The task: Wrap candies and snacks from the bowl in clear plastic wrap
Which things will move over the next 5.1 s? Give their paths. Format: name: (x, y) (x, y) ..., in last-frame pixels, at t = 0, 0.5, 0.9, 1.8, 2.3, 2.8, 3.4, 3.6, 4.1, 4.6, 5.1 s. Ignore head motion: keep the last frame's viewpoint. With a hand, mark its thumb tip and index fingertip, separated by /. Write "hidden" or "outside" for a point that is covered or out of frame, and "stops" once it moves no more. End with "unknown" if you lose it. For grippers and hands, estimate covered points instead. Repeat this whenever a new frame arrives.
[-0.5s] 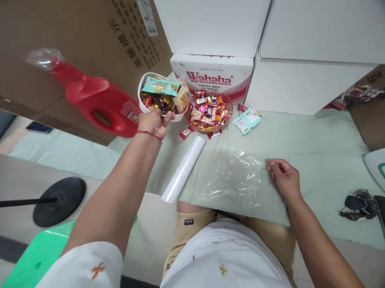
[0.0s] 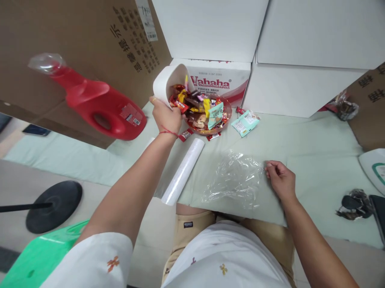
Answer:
white plastic bowl: (174, 89) (187, 76) (205, 75) (218, 159) (278, 155) (269, 162) (161, 129) (161, 115) (158, 88) (166, 87) (166, 87)
right hand: (268, 164)/(266, 164) (268, 165)/(265, 164) (268, 165)/(265, 163) (260, 188)/(258, 178) (290, 188)/(287, 180) (293, 198)/(289, 189) (179, 140)/(176, 141) (170, 127)/(167, 129) (166, 111)/(166, 100) (202, 136)/(204, 142) (272, 179)/(271, 183)

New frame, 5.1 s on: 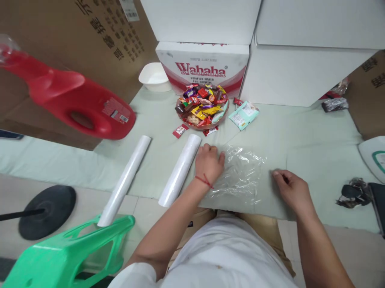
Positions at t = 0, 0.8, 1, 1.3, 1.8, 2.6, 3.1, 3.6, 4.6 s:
clear plastic wrap sheet: (238, 176) (233, 170) (232, 167) (232, 167) (231, 166) (230, 163) (231, 163) (231, 163) (239, 168)
left hand: (222, 153)/(218, 156) (210, 150)/(210, 154) (208, 149)/(209, 154) (206, 148)/(207, 153) (204, 147)/(205, 152) (202, 145)/(203, 149) (203, 143)/(205, 145) (203, 143)/(206, 145) (230, 158)/(228, 150)
right hand: (273, 172)/(272, 176) (249, 147)/(250, 149) (252, 140)/(253, 142) (261, 134)/(262, 141) (256, 147)/(256, 151) (249, 163)/(252, 160) (262, 176)/(262, 173) (227, 196)/(218, 194) (223, 209)/(216, 208)

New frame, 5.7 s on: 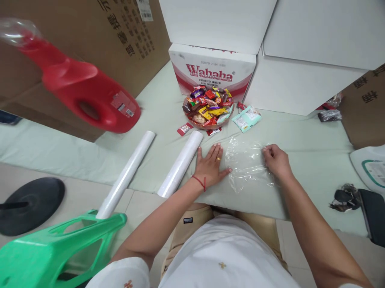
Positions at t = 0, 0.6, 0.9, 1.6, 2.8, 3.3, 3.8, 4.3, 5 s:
clear plastic wrap sheet: (247, 164) (245, 165) (245, 165) (245, 165) (243, 165) (238, 170) (239, 173) (239, 177) (239, 177)
yellow and purple wrapped candies: hidden hidden hidden (246, 159) (235, 175) stops
left hand: (231, 168)/(224, 149) (231, 171)/(238, 163) (231, 171)/(236, 164) (231, 171)/(236, 163) (226, 177)/(229, 167) (210, 187)/(213, 186) (208, 190)/(211, 189) stops
right hand: (264, 149)/(264, 151) (214, 116)/(215, 102) unknown

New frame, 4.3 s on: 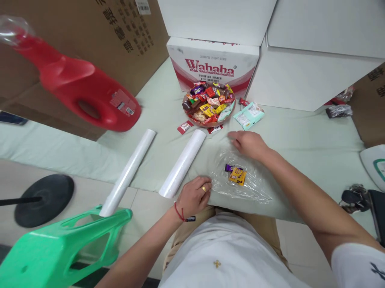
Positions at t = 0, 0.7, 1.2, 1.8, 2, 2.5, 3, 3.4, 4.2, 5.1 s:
small red and white candy: (215, 129) (220, 135) (233, 148) (234, 166) (236, 167) (239, 169) (239, 169) (239, 169) hidden hidden
left hand: (209, 190)/(214, 190) (208, 192)/(214, 191) (208, 192)/(213, 191) (208, 191)/(214, 190) (209, 191)/(214, 190) (212, 194)/(215, 189) (208, 183)/(212, 182) (207, 183)/(207, 188) (216, 181)/(208, 186) (215, 179)/(213, 170)
right hand: (233, 142)/(229, 137) (224, 137)/(225, 132) (237, 152)/(234, 149) (240, 169)/(240, 168) (239, 168)/(239, 169) (253, 196)/(251, 195) (255, 203)/(250, 202) (240, 198)/(236, 201) (220, 171)/(217, 173) (218, 183)/(215, 183)

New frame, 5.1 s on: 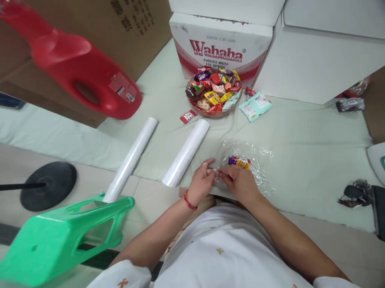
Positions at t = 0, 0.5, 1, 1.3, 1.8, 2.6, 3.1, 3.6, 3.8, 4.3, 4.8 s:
left hand: (219, 169)/(216, 161) (217, 169)/(215, 160) (219, 167)/(215, 163) (220, 170)/(216, 165) (218, 176)/(214, 171) (218, 168)/(219, 176) (218, 169)/(217, 176) (217, 169)/(215, 177) (217, 169)/(216, 177) (219, 166)/(217, 175) (222, 175)/(221, 174)
right hand: (221, 173)/(218, 174) (223, 174)/(219, 176) (221, 174)/(218, 171) (225, 167)/(213, 163) (221, 164)/(220, 168) (229, 171)/(226, 173) (222, 171)/(219, 172) (223, 172)/(219, 172) (220, 172)/(216, 173) (224, 179)/(220, 178) (226, 184)/(222, 183)

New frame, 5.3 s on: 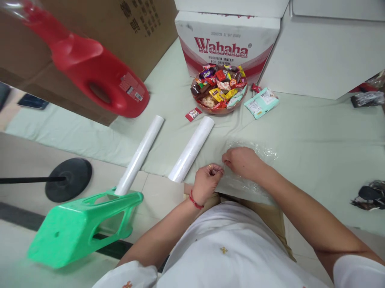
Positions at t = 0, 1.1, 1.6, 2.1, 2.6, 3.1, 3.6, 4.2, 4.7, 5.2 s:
clear plastic wrap sheet: (250, 172) (250, 174) (249, 175) (246, 174) (246, 167) (247, 161) (244, 157) (248, 158) (250, 158) (243, 154)
left hand: (224, 171)/(223, 173) (219, 167)/(221, 165) (219, 170)/(218, 170) (216, 164)/(218, 170) (215, 180)/(227, 170) (221, 171)/(225, 172) (227, 153)/(226, 160) (230, 165)/(236, 162) (242, 169)/(250, 166) (243, 169)/(250, 168)
right hand: (229, 161)/(226, 164) (227, 157)/(226, 160) (228, 159)/(218, 157) (229, 158)/(225, 161) (249, 200)/(248, 190) (265, 184)/(260, 184) (265, 161)/(262, 164) (263, 164)/(260, 165) (254, 147)/(252, 143) (246, 163)/(239, 160)

